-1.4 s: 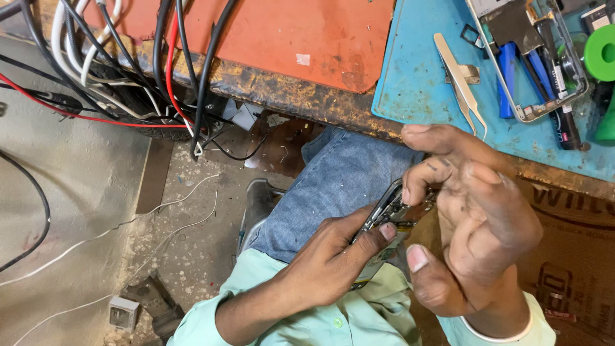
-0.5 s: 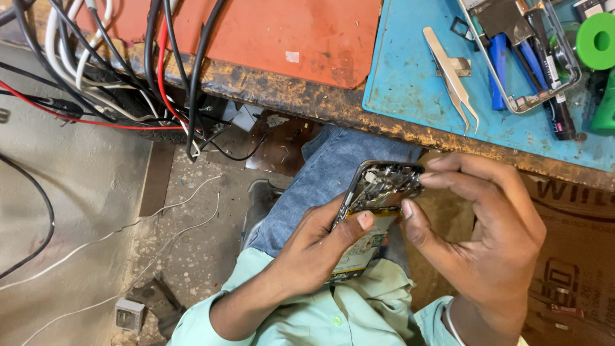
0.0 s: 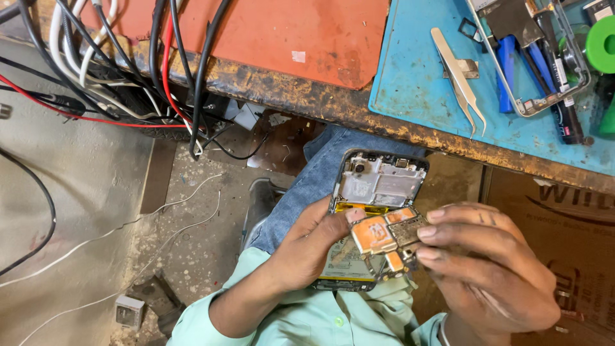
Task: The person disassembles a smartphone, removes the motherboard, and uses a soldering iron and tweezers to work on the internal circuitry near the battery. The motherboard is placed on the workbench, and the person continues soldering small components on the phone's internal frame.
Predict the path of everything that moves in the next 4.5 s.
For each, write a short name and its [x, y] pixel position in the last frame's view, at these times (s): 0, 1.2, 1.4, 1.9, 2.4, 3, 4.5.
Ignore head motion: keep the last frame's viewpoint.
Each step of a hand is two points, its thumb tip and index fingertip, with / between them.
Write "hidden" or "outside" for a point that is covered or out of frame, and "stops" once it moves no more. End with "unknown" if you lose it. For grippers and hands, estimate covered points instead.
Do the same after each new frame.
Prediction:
opened Oppo smartphone: [370, 219] [371, 224] [373, 229] [376, 231] [370, 227] [356, 162] [352, 165]
phone motherboard: [392, 240] [388, 270] [394, 271] [387, 277] [377, 251] [363, 181] [367, 182]
curved metal tweezers: [458, 81] [458, 81] [458, 81] [458, 81] [458, 81] [450, 66] [435, 129]
left hand: [354, 215]/[378, 204] [345, 226]/[383, 212] [334, 251]/[384, 215] [349, 254]/[386, 222] [361, 249]/[387, 217] [346, 178]/[370, 177] [352, 174]/[369, 180]
right hand: [421, 251]/[434, 245] [415, 298]/[414, 290] [414, 297]/[417, 293] [406, 310]/[409, 309] [393, 292]/[396, 281] [466, 108]/[493, 82] [378, 130]/[395, 117]

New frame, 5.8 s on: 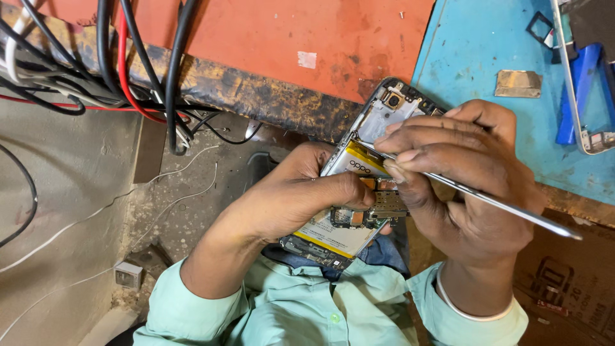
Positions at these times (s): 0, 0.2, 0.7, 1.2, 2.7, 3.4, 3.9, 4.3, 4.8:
opened Oppo smartphone: [359, 177] [363, 177] [365, 176] [363, 177] [370, 187] [359, 205] [362, 222] [359, 221] [364, 216]
phone motherboard: [373, 203] [374, 204] [377, 204] [376, 206] [398, 227] [479, 216] [507, 182] [564, 169] [493, 60]
curved metal tweezers: [471, 191] [475, 191] [479, 190] [465, 207] [524, 334] outside outside outside outside
left hand: [357, 189]/[373, 194] [362, 191]/[376, 194] [364, 192]/[381, 194] [363, 191]/[380, 196] [302, 171]/[378, 155] [287, 181]/[389, 160] [291, 211]/[404, 185] [355, 280]/[400, 199] [319, 201]/[386, 145]
right hand: [389, 170]/[423, 156] [393, 168]/[428, 156] [396, 164]/[430, 155] [398, 183]/[419, 173] [363, 249]/[474, 263] [543, 198]/[557, 226] [486, 187]/[583, 206] [507, 168]/outside [499, 69]/[592, 71]

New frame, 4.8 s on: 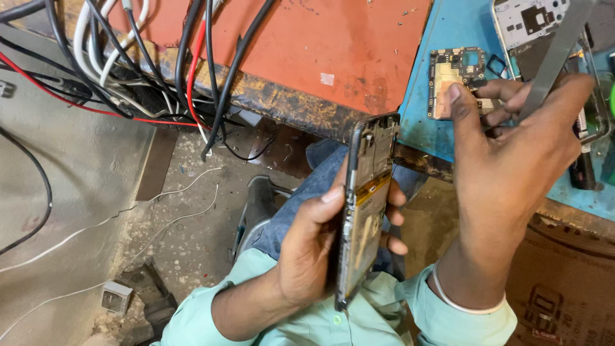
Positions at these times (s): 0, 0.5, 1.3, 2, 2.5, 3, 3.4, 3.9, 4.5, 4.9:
opened Oppo smartphone: [367, 206] [386, 229] [397, 237] [394, 236] [392, 234] [394, 238] [395, 239] [385, 243] [388, 245] [390, 245]
curved metal tweezers: [553, 62] [519, 297] [457, 304] [442, 307] [424, 304] [455, 310] [454, 313] [440, 316] [425, 307] [425, 309]
left hand: [333, 189]/[382, 151] [369, 219]/[372, 134] [378, 233]/[386, 147] [379, 235]/[380, 141] [370, 235]/[382, 146] [367, 246]/[377, 147] [371, 253]/[376, 144] [368, 267]/[362, 152] [368, 253]/[371, 156] [365, 264]/[379, 156]
right hand: [462, 97]/[524, 97] [571, 317]/[494, 271] [427, 300]/[459, 288] [408, 289]/[434, 295] [416, 333]/[415, 302] [444, 316]/[476, 308] [443, 305]/[474, 303] [428, 303]/[447, 305] [417, 317]/[438, 305] [399, 308]/[437, 309]

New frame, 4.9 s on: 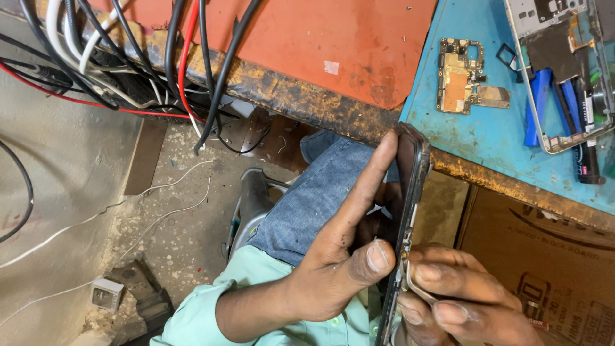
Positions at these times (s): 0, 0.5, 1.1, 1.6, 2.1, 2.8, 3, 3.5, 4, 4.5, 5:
opened Oppo smartphone: [402, 236] [401, 234] [404, 237] [409, 242] [407, 244] [389, 242] [389, 242] [377, 224] [323, 164] [293, 74] [311, 66]
curved metal tweezers: [432, 302] [433, 312] [432, 306] [445, 317] [458, 312] [457, 303] [456, 302] [556, 311] [442, 230] [409, 93] [404, 61]
left hand: [381, 254]/[387, 149] [378, 260]/[385, 150] [383, 265]/[392, 150] [382, 274]/[392, 156] [380, 269]/[400, 163] [356, 277]/[401, 163] [359, 269]/[404, 163] [320, 213]/[419, 219] [310, 218]/[351, 175] [221, 54]/outside [259, 106]/[232, 71]
right hand: [404, 301]/[447, 301] [405, 313]/[456, 308] [419, 327]/[452, 313] [451, 327]/[452, 300] outside/[480, 317] [476, 322]/[484, 306] [476, 322]/[478, 301] outside/[476, 303] [350, 253]/[414, 195] [336, 156]/[383, 92] [353, 124]/[375, 50]

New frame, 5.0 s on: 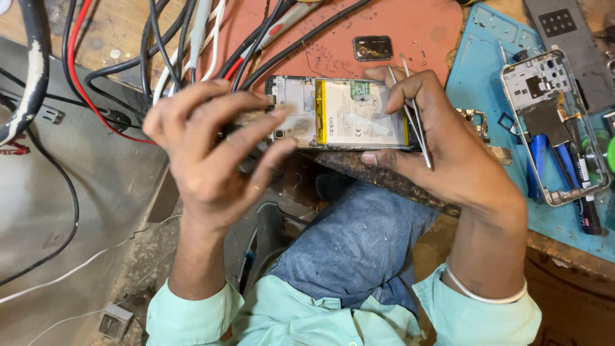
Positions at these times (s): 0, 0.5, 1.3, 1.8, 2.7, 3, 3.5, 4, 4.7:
curved metal tweezers: [414, 117] [400, 157] [378, 172] [389, 192] [384, 192] [387, 192] [386, 190] [387, 191] [394, 187]
left hand: [294, 142]/[278, 114] [313, 153]/[318, 130] [316, 153]/[310, 131] [316, 153]/[307, 133] [317, 154]/[309, 136] [319, 154]/[310, 135] [318, 154]/[312, 133] [318, 155]/[311, 134] [321, 154]/[308, 129]
right hand: [369, 161]/[392, 107] [340, 160]/[380, 137] [328, 148]/[359, 161] [386, 175]/[393, 163] [373, 175]/[391, 172] [371, 173]/[388, 171] [369, 173]/[384, 170] [367, 174]/[383, 174] [387, 170]/[402, 167]

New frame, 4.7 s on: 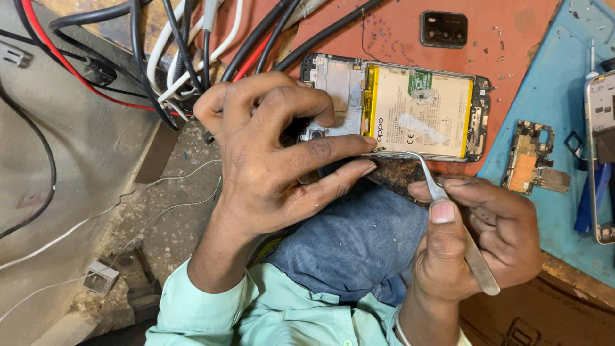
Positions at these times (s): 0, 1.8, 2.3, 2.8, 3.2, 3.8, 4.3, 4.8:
curved metal tweezers: [454, 219] [483, 231] [603, 221] [584, 227] [568, 231] [561, 237] [565, 246] [546, 245]
dark-handled soldering iron: hidden hidden hidden hidden hidden outside [275, 252] [352, 211]
right hand: [453, 200]/[464, 192] [470, 204]/[496, 194] outside/[598, 181] outside/[582, 181] outside/[567, 187] [604, 244]/[561, 194] [612, 258]/[559, 202] [575, 247]/[546, 207]

